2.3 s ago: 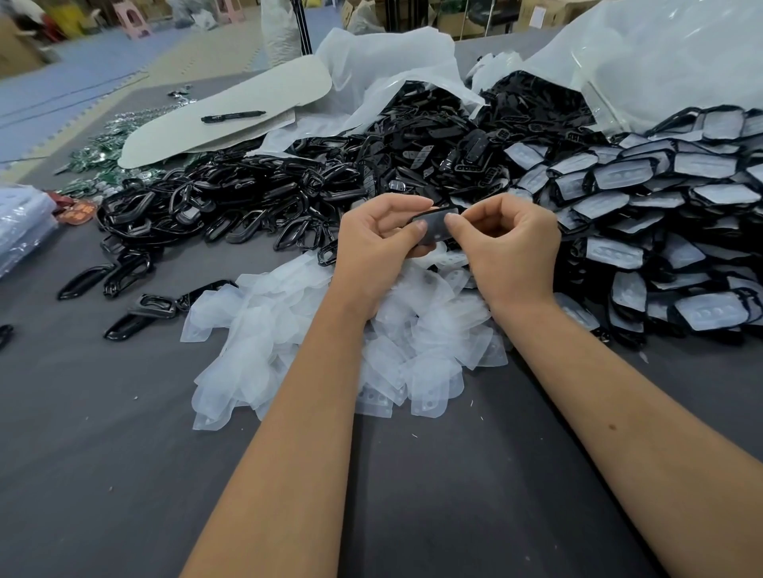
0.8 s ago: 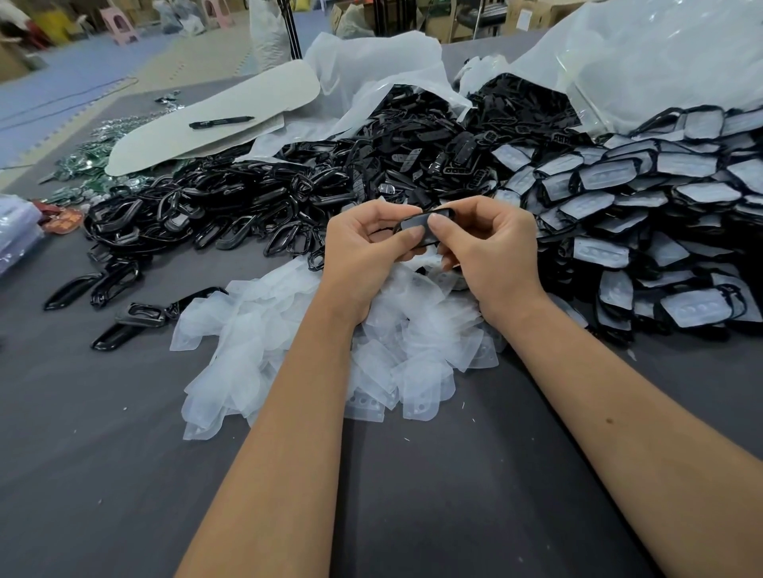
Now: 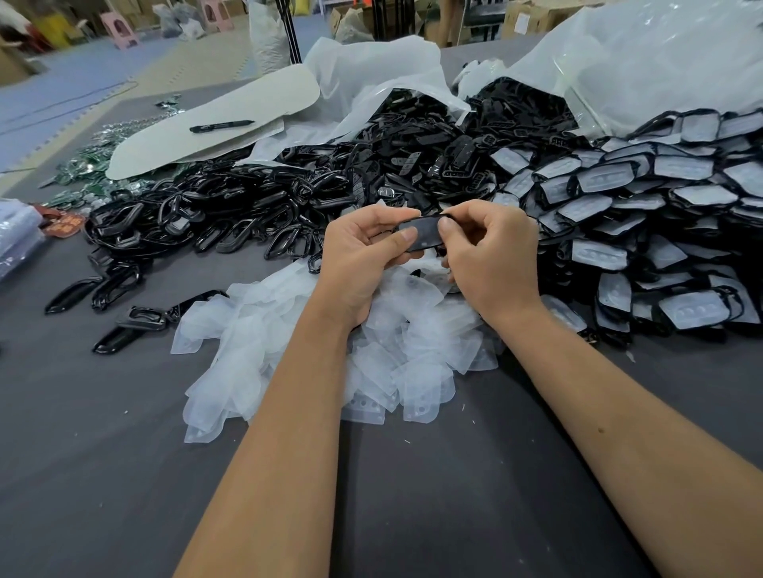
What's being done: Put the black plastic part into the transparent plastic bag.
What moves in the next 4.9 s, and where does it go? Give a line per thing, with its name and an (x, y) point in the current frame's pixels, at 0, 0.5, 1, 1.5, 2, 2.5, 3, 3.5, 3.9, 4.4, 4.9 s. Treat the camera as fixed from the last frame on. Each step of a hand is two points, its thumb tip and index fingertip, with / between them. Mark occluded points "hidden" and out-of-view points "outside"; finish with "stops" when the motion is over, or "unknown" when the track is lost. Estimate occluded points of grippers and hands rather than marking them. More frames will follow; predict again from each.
black plastic shell: (422, 231) (400, 226) (404, 200) (413, 206) (415, 204) (421, 218) (421, 217) (431, 213) (594, 153) hidden hidden
translucent plastic sleeve: (422, 234) (398, 225) hidden hidden hidden hidden hidden hidden hidden hidden hidden
left hand: (413, 235)/(417, 219) (386, 220)/(395, 217) (396, 211)/(396, 215) (404, 214)/(406, 217) (408, 211)/(403, 217) (414, 220)/(416, 222) (410, 218)/(418, 217) (419, 221)/(417, 219) (561, 196)/(556, 143) (566, 174)/(555, 139) (334, 251)/(319, 240)
right hand: (447, 218)/(439, 228) (410, 238)/(412, 217) (432, 218)/(418, 213) (428, 235)/(433, 201) (428, 236)/(440, 205) (437, 229)/(437, 203) (441, 227)/(442, 205) (447, 225)/(454, 198) (620, 152)/(596, 140) (650, 130)/(606, 125) (395, 238)/(381, 226)

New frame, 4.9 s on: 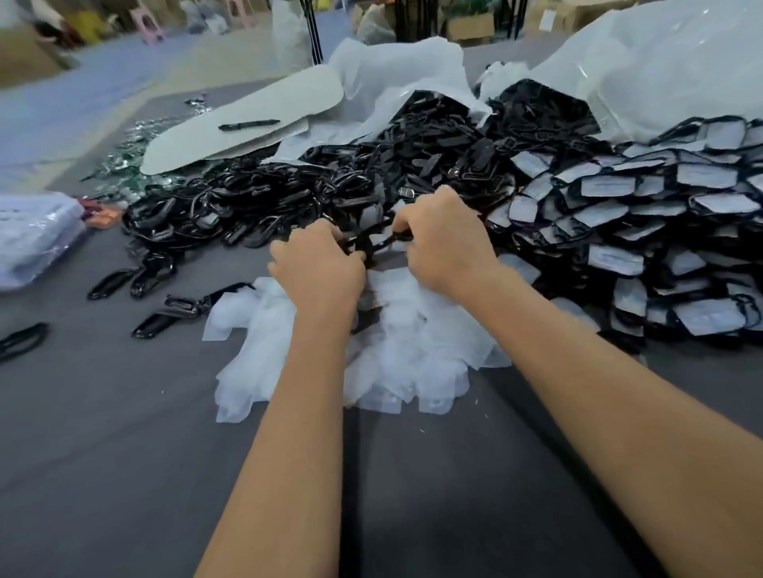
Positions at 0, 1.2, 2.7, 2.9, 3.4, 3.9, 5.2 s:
black plastic shell: hidden (377, 213) (433, 229) (436, 232) (443, 224) (441, 232) (415, 215)
small black plastic insert: hidden (419, 200) (440, 233) (437, 237) (441, 232) (441, 239) hidden
left hand: (355, 249)/(340, 238) (363, 209)/(360, 209) (411, 241)/(410, 235) (417, 239)/(415, 236) (429, 237)/(418, 223) (435, 239)/(426, 231) (418, 229)/(401, 222)
right hand: (414, 238)/(401, 226) (436, 201)/(434, 191) (455, 222)/(452, 214) (450, 225)/(457, 222) (447, 224)/(464, 221) (448, 233)/(466, 232) (463, 224)/(454, 213)

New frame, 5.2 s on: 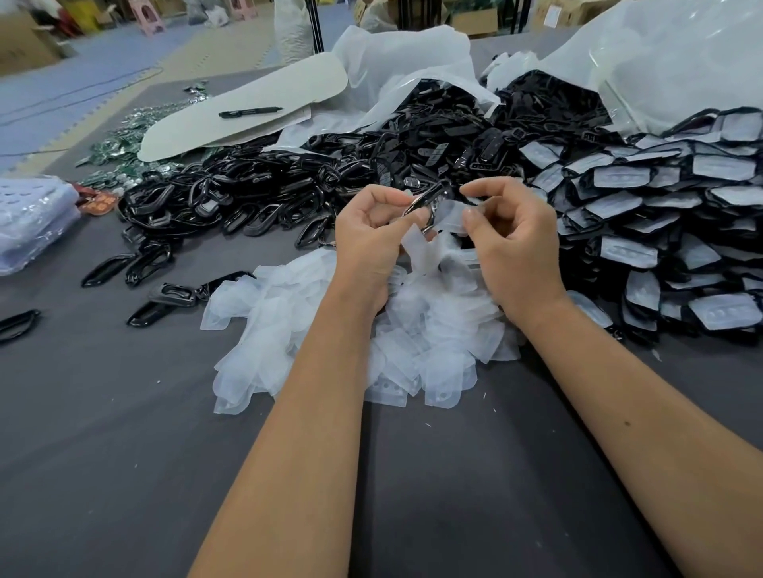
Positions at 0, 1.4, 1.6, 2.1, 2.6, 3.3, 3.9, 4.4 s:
black plastic shell: (423, 203) (412, 207) (423, 211) (414, 218) (409, 219) (413, 211) (365, 178) (367, 181)
translucent plastic sleeve: (451, 217) (463, 212) (463, 210) (439, 214) (436, 216) (448, 208) (470, 177) (470, 177)
left hand: (426, 217)/(409, 209) (402, 216)/(397, 206) (413, 217)/(409, 207) (433, 214)/(419, 207) (422, 220)/(415, 210) (411, 218)/(410, 204) (363, 191)/(355, 178) (365, 197)/(356, 183)
right hand: (473, 213)/(464, 201) (458, 215)/(475, 195) (464, 215)/(466, 212) (448, 220)/(446, 206) (476, 208)/(447, 204) (465, 204)/(469, 205) (386, 285)/(376, 251) (445, 218)/(443, 198)

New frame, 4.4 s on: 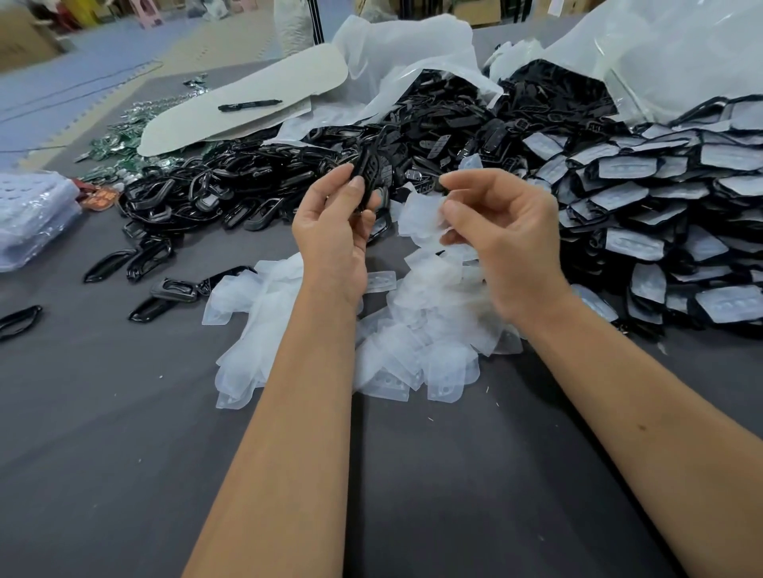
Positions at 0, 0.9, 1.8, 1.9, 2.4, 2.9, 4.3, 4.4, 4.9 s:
black plastic shell: (367, 174) (431, 196) (445, 215) (445, 215) (447, 214) (455, 214) (434, 191) (432, 191) (434, 198)
translucent plastic sleeve: (423, 217) (438, 207) (448, 216) (448, 216) (447, 215) (453, 218) hidden hidden hidden
left hand: (366, 190)/(357, 176) (428, 212)/(424, 195) (438, 224)/(442, 204) (439, 223)/(442, 204) (433, 214)/(438, 204) (445, 213)/(446, 204) (425, 199)/(428, 200) stops
right hand: (447, 211)/(445, 190) (457, 203)/(460, 195) (469, 201)/(472, 208) (469, 201)/(474, 207) (465, 207)/(483, 201) (456, 213)/(467, 208) (458, 204)/(448, 199) (457, 211)/(445, 195) (448, 228)/(443, 200)

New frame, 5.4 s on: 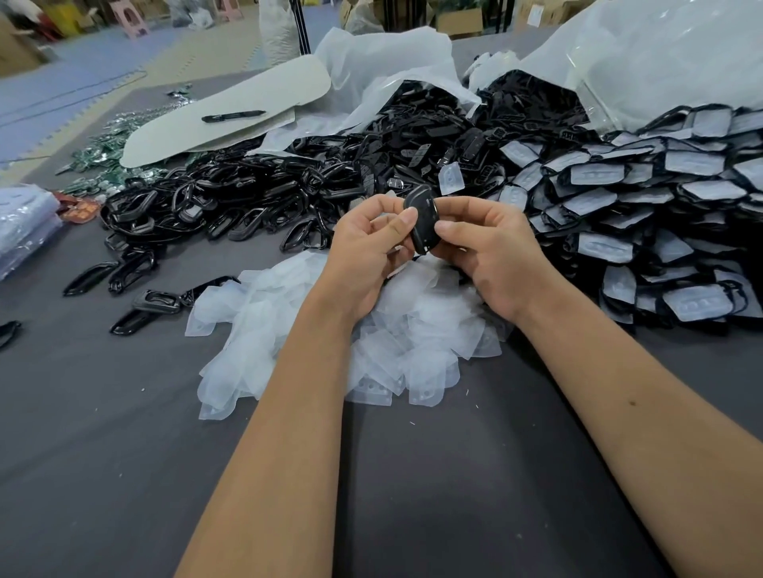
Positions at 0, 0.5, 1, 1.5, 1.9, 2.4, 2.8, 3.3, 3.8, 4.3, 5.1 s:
black plastic shell: (421, 219) (480, 210) (646, 156) hidden hidden hidden hidden hidden hidden hidden hidden
black plastic shell: hidden hidden hidden hidden hidden hidden (285, 201) (320, 204) (345, 190) (394, 213) (415, 225)
small black plastic insert: hidden hidden hidden hidden hidden hidden hidden (377, 207) (391, 183) (431, 209) (441, 198)
left hand: (410, 217)/(410, 220) (470, 216)/(473, 206) (593, 190)/(619, 139) (456, 199)/(475, 186) (292, 253)/(297, 224) (315, 244)/(305, 246) (287, 205)/(288, 218) (328, 213)/(313, 219) (344, 211)/(338, 181) (394, 217)/(397, 193) (388, 226)/(395, 216)
right hand: (437, 232)/(426, 213) (504, 222)/(493, 203) (704, 159)/(672, 142) (531, 184)/(499, 179) (364, 244)/(345, 228) (379, 206)/(360, 189) (409, 208)/(392, 195) (374, 207)/(378, 204) (398, 177)/(394, 173) (445, 220)/(447, 213) (453, 207)/(457, 199)

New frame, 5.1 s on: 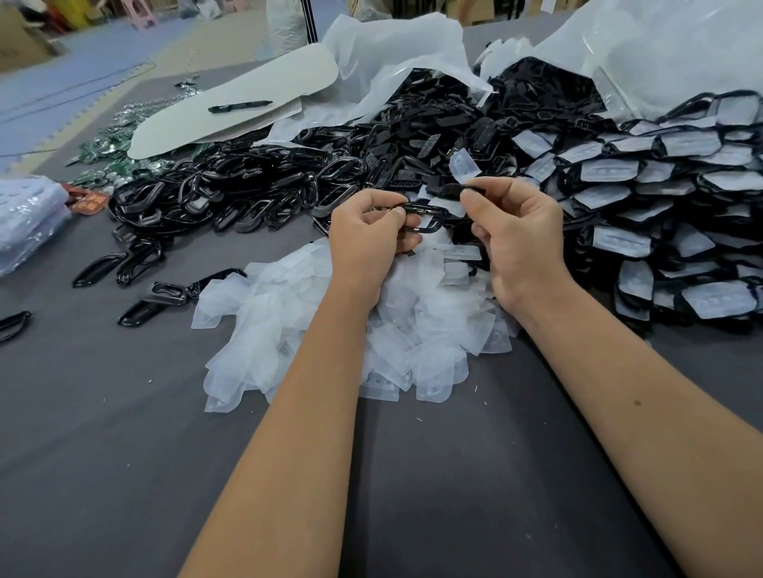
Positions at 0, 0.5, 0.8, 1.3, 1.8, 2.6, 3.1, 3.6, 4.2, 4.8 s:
black plastic shell: (423, 217) (427, 215) (424, 218) (434, 219) (432, 218) (436, 216) (429, 211) (384, 183) (388, 198) (413, 202)
small black plastic insert: (451, 189) (458, 196) (432, 222) (434, 223) (435, 223) (436, 222) hidden hidden hidden hidden
translucent plastic sleeve: hidden hidden hidden hidden hidden hidden hidden (411, 286) (447, 201) (445, 193)
left hand: (395, 218)/(403, 208) (406, 224)/(404, 217) (403, 225)/(410, 217) (417, 225)/(421, 220) (431, 226)/(418, 219) (429, 227)/(415, 222) (425, 219)/(410, 214) (384, 194)/(369, 196) (396, 204)/(378, 204) (412, 214)/(410, 196)
right hand: (462, 198)/(467, 190) (466, 204)/(448, 168) (449, 216)/(441, 210) (451, 213)/(461, 212) (446, 213)/(457, 213) (445, 215)/(453, 215) (437, 207)/(460, 204) (378, 309)/(390, 297) (453, 186)/(442, 191) (444, 203)/(451, 191)

